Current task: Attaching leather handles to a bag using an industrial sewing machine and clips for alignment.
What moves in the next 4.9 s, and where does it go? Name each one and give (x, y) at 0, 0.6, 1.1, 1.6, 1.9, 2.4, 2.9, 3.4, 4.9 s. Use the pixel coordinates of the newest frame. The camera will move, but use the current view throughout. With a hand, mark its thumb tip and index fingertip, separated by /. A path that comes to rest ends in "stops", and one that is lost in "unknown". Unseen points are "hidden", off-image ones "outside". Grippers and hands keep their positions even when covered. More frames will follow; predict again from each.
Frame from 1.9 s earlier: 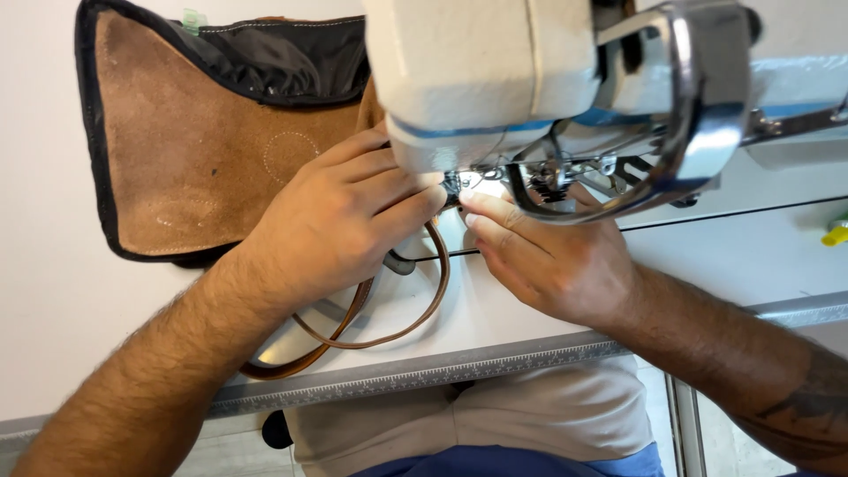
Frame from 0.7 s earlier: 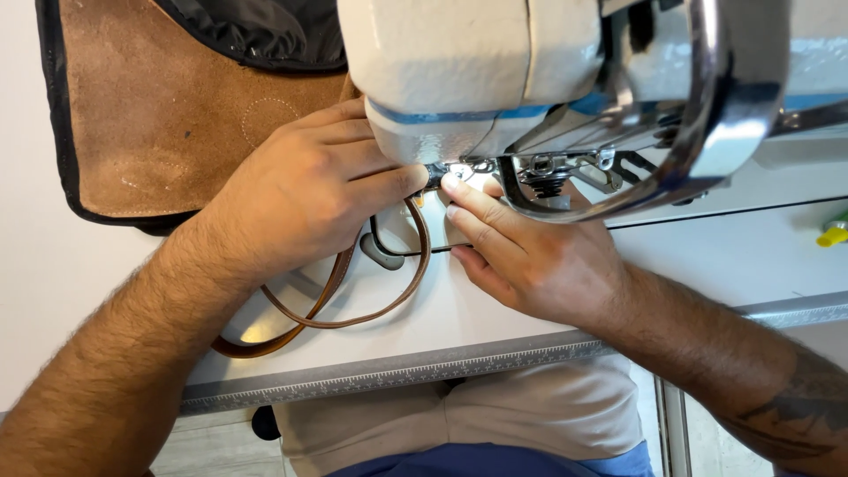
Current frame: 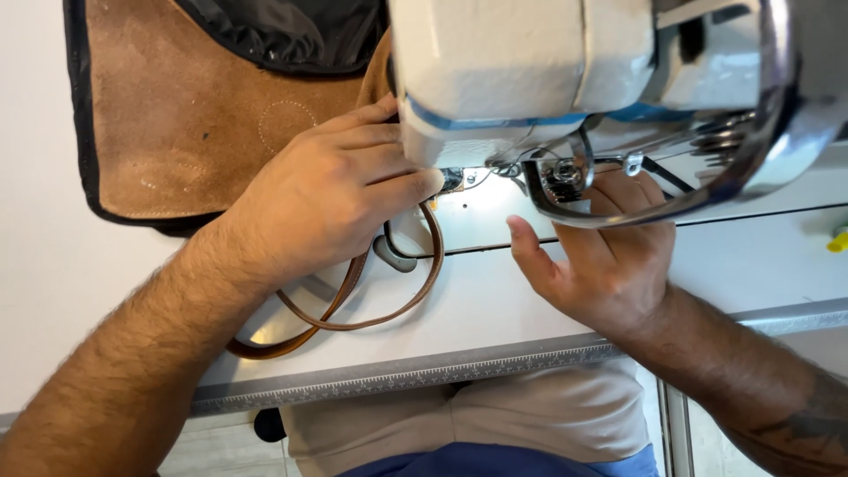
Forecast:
left hand: (421, 177)/(428, 184) (429, 183)/(432, 193) (429, 184)/(435, 189) (436, 185)/(438, 189) (436, 178)/(438, 188) (436, 178)/(436, 183) (437, 175)/(434, 178) (434, 173)/(433, 180) (431, 159)/(425, 168)
right hand: (512, 219)/(547, 191) (514, 217)/(544, 199) (535, 227)/(569, 222) (584, 194)/(613, 165) (591, 189)/(612, 162) (597, 192)/(614, 163) (596, 194)/(615, 165) (540, 261)/(534, 249) (532, 253)/(521, 244)

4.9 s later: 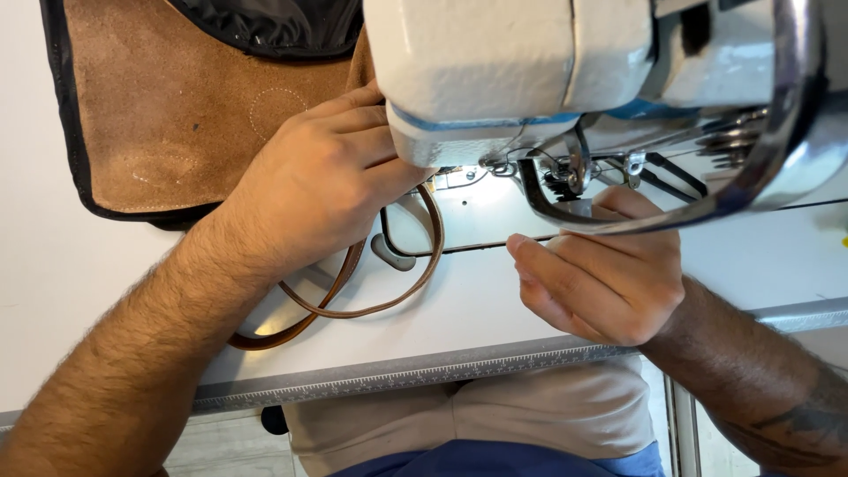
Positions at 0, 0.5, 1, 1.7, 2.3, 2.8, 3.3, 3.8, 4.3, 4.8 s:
black and tan bag with brown leather handles: (257, 101) (256, 107) (255, 171) (240, 181) (204, 246) (218, 220) (225, 188) (229, 185) (244, 208) (291, 271)
left hand: (421, 155)/(416, 165) (413, 158)/(411, 171) (417, 179)/(423, 191) (351, 178)/(364, 151) outside/(315, 342) (224, 220)/(200, 107) (304, 243)/(329, 93) (373, 107)/(368, 99) (401, 143)/(373, 85) (394, 165)/(365, 120)
right hand: (526, 253)/(515, 243) (494, 248)/(492, 226) (498, 240)/(493, 226) (499, 247)/(487, 239) (367, 375)/(363, 345) (314, 378)/(289, 346) (316, 333)/(336, 190) (328, 343)/(353, 217) (471, 286)/(467, 235) (475, 289)/(462, 222)

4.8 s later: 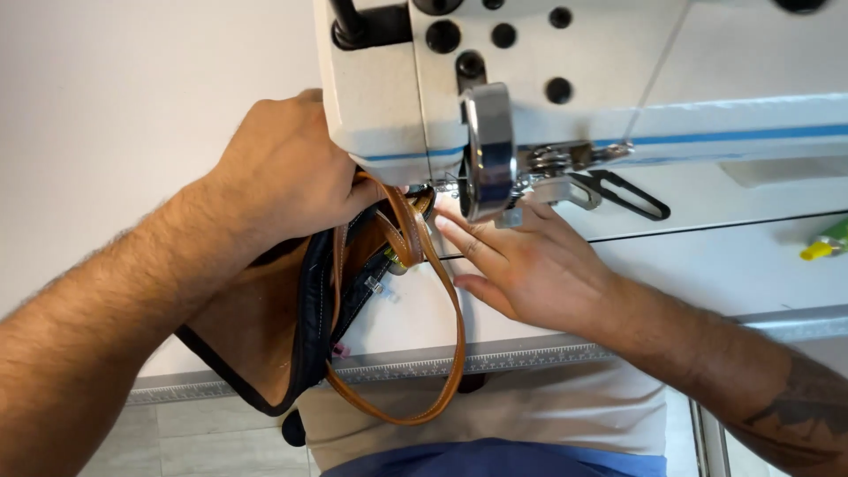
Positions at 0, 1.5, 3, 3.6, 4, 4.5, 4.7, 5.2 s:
black and tan bag with brown leather handles: (305, 258) (310, 243) (315, 235) (297, 221) (274, 174) (270, 179) (269, 184) (301, 247)
left hand: (387, 177)/(366, 142) (401, 185)/(353, 141) (367, 166)/(337, 145) (378, 161)/(357, 129) (392, 142)/(376, 108) (386, 148)/(378, 108) (386, 147)/(368, 115) (380, 182)/(347, 150)
right hand: (455, 279)/(442, 222) (450, 268)/(430, 211) (442, 274)/(422, 215) (436, 277)/(418, 223) (423, 285)/(420, 248) (420, 276)/(410, 207) (419, 276)/(413, 206) (426, 272)/(418, 209)

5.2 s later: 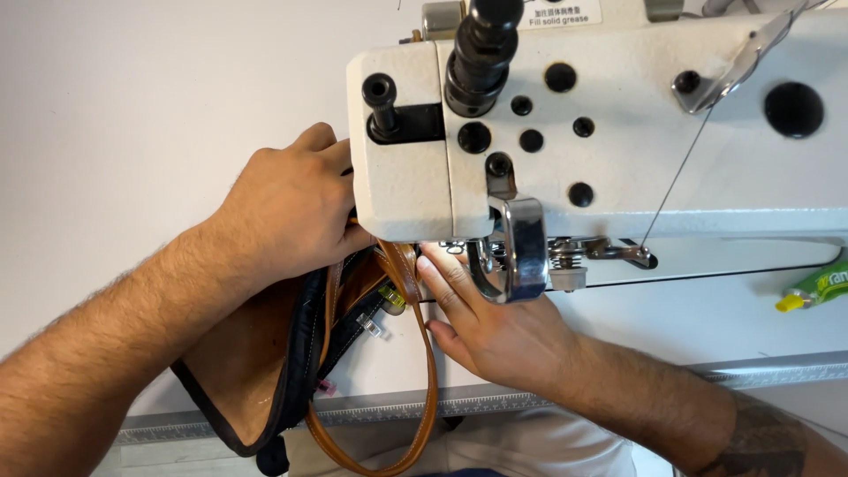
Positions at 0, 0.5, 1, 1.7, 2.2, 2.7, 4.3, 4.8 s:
black and tan bag with brown leather handles: (302, 291) (316, 315) (343, 351) (350, 361) (360, 352) (357, 347) (353, 351) (329, 324)
left hand: (383, 228)/(351, 194) (383, 231)/(338, 212) (410, 271)/(347, 240) (388, 282)/(406, 245) (396, 296)/(414, 247) (400, 294)/(406, 244) (397, 319)/(412, 248) (380, 295)/(402, 244)
right hand: (426, 318)/(421, 258) (432, 311)/(422, 258) (447, 311)/(437, 265) (473, 279)/(449, 260) (501, 275)/(467, 276) (489, 278)/(501, 310) (486, 286)/(432, 266) (458, 302)/(430, 262)

